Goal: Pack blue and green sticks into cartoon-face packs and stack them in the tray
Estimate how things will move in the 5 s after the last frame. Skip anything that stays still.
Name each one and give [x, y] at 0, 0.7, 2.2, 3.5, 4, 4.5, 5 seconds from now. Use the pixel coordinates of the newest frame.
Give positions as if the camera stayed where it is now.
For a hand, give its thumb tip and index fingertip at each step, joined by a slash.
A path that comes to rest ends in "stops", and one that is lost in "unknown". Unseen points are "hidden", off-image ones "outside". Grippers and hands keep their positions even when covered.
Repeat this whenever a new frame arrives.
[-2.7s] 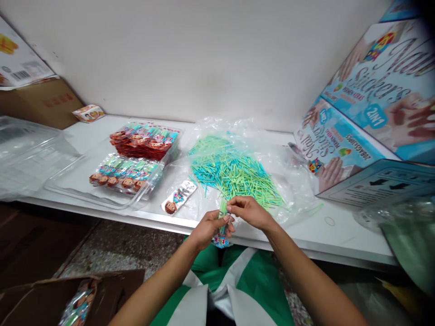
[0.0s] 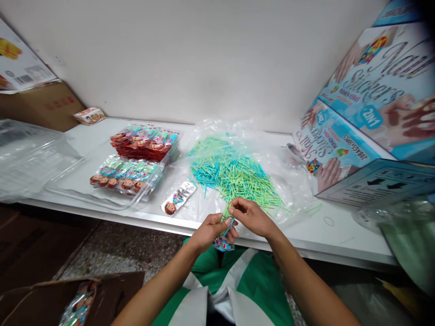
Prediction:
cartoon-face pack: [224, 235] [220, 234] [221, 234] [214, 209] [140, 174] stops
bunch of green and blue sticks: [226, 217] [221, 212] [224, 212] [213, 207] hidden hidden hidden
left hand: [231, 221]/[236, 225] [228, 218]/[229, 220] [234, 219]/[234, 220] [211, 215]/[213, 210] [141, 166]/[132, 156] [171, 178]/[171, 176] [176, 188]/[174, 189]
right hand: [230, 211]/[231, 212] [265, 213]/[262, 214] [232, 207]/[225, 200] [227, 201]/[223, 201] [245, 194]/[244, 193] [246, 197]/[244, 198] [254, 203]/[251, 204]

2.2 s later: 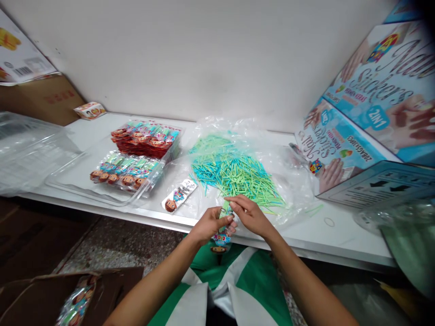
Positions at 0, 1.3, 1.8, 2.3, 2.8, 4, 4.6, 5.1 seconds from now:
cartoon-face pack: [222, 233] [215, 207] [141, 171] stops
cartoon-face pack: [179, 196] [179, 196] [179, 196] [179, 196] [179, 195] [218, 225] stops
bunch of green and blue sticks: [226, 211] [215, 205] hidden hidden hidden hidden hidden hidden
left hand: [236, 218]/[235, 219] [213, 213]/[214, 209] [142, 163]/[133, 153] [172, 175]/[172, 173] [177, 186]/[175, 187] [225, 208]/[222, 212] [223, 208]/[222, 213] [222, 207]/[222, 211]
right hand: [233, 206]/[226, 199] [229, 199]/[225, 199] [247, 193]/[245, 192] [248, 196]/[245, 197] [256, 203]/[252, 203] [271, 202]/[269, 199] [270, 199]/[271, 197] [266, 185]/[269, 191]

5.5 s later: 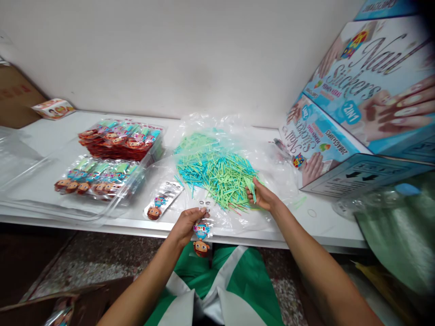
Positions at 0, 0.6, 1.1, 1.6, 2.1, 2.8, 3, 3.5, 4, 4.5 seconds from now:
cartoon-face pack: [202, 230] [194, 225] [192, 226] [191, 227] [198, 217] [206, 219] [208, 219] [205, 245] [203, 235] [205, 240]
bunch of green and blue sticks: [251, 189] [225, 202] [217, 207] [215, 203] [212, 210] [211, 214] [212, 215] [208, 210] [204, 205] [208, 206]
left hand: [207, 210]/[208, 214] [196, 207]/[197, 208] [195, 210]/[197, 212] [201, 216]/[199, 218] [203, 218]/[204, 221] [212, 225]/[211, 221] [214, 223]/[213, 225] [218, 219]/[223, 218] [208, 210]/[210, 215] [212, 212]/[213, 217]
right hand: [249, 181]/[248, 190] [221, 203]/[219, 206] [214, 211]/[212, 212] [214, 209]/[216, 211] [215, 216]/[207, 205] [218, 224]/[204, 205] [217, 225]/[203, 201] [199, 207]/[197, 195] [211, 195]/[209, 200] [214, 201]/[215, 205]

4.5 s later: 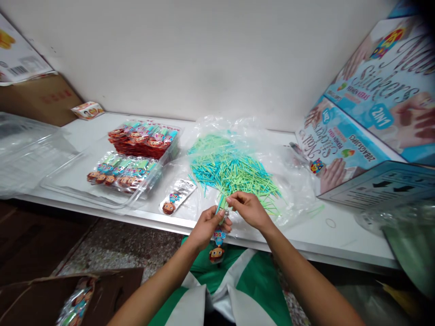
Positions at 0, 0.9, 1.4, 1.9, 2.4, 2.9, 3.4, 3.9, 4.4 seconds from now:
cartoon-face pack: [219, 236] [219, 238] [220, 239] [221, 241] [221, 242] [220, 243] [219, 242] [218, 238] [214, 224]
bunch of green and blue sticks: [222, 205] [223, 209] [224, 211] [225, 215] [226, 216] [225, 216] [225, 216] [226, 214] [219, 204]
left hand: [225, 211]/[227, 216] [226, 211]/[227, 214] [227, 212]/[228, 213] [228, 213]/[230, 215] [228, 213]/[231, 215] [227, 213]/[230, 216] [225, 212]/[229, 215] [226, 214]/[229, 216] [220, 212]/[221, 208]
right hand: [229, 199]/[228, 204] [228, 205]/[226, 203] [231, 207]/[229, 205] [230, 207]/[230, 208] [229, 206]/[228, 207] [229, 204]/[228, 207] [231, 209]/[230, 209] [230, 200]/[230, 201] [251, 185]/[250, 185]

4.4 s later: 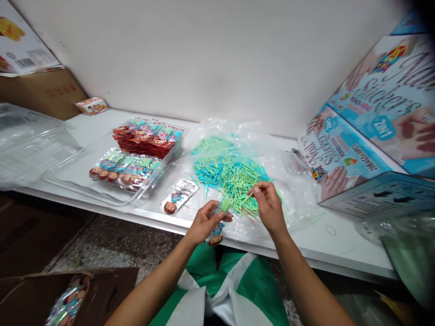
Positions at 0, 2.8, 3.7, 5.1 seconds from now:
cartoon-face pack: [218, 225] hidden [116, 163] [116, 163]
cartoon-face pack: [179, 197] [179, 197] [181, 195] [221, 232]
right hand: [256, 188]/[255, 188] [251, 198]/[245, 196] [254, 209]/[250, 210] [244, 206]/[246, 202]

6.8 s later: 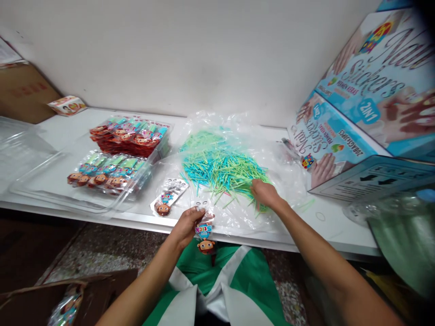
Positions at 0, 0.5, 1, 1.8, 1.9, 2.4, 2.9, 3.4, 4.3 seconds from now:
bunch of green and blue sticks: [257, 196] [252, 189] [243, 195] [253, 195] [248, 198] [243, 197] [244, 199] [238, 198] [223, 207]
left hand: [207, 211]/[206, 213] [208, 211]/[206, 213] [211, 212]/[209, 214] [212, 214]/[208, 215] [212, 214]/[208, 215] [211, 214]/[206, 215] [211, 214]/[207, 214] [216, 213]/[216, 210] [217, 216]/[219, 218]
right hand: [252, 187]/[253, 187] [249, 186]/[247, 188] [242, 195]/[240, 197] [250, 192]/[253, 198] [243, 196]/[250, 202] [242, 199]/[244, 201] [242, 198]/[239, 198] [236, 201]/[235, 203] [224, 212]/[222, 210]

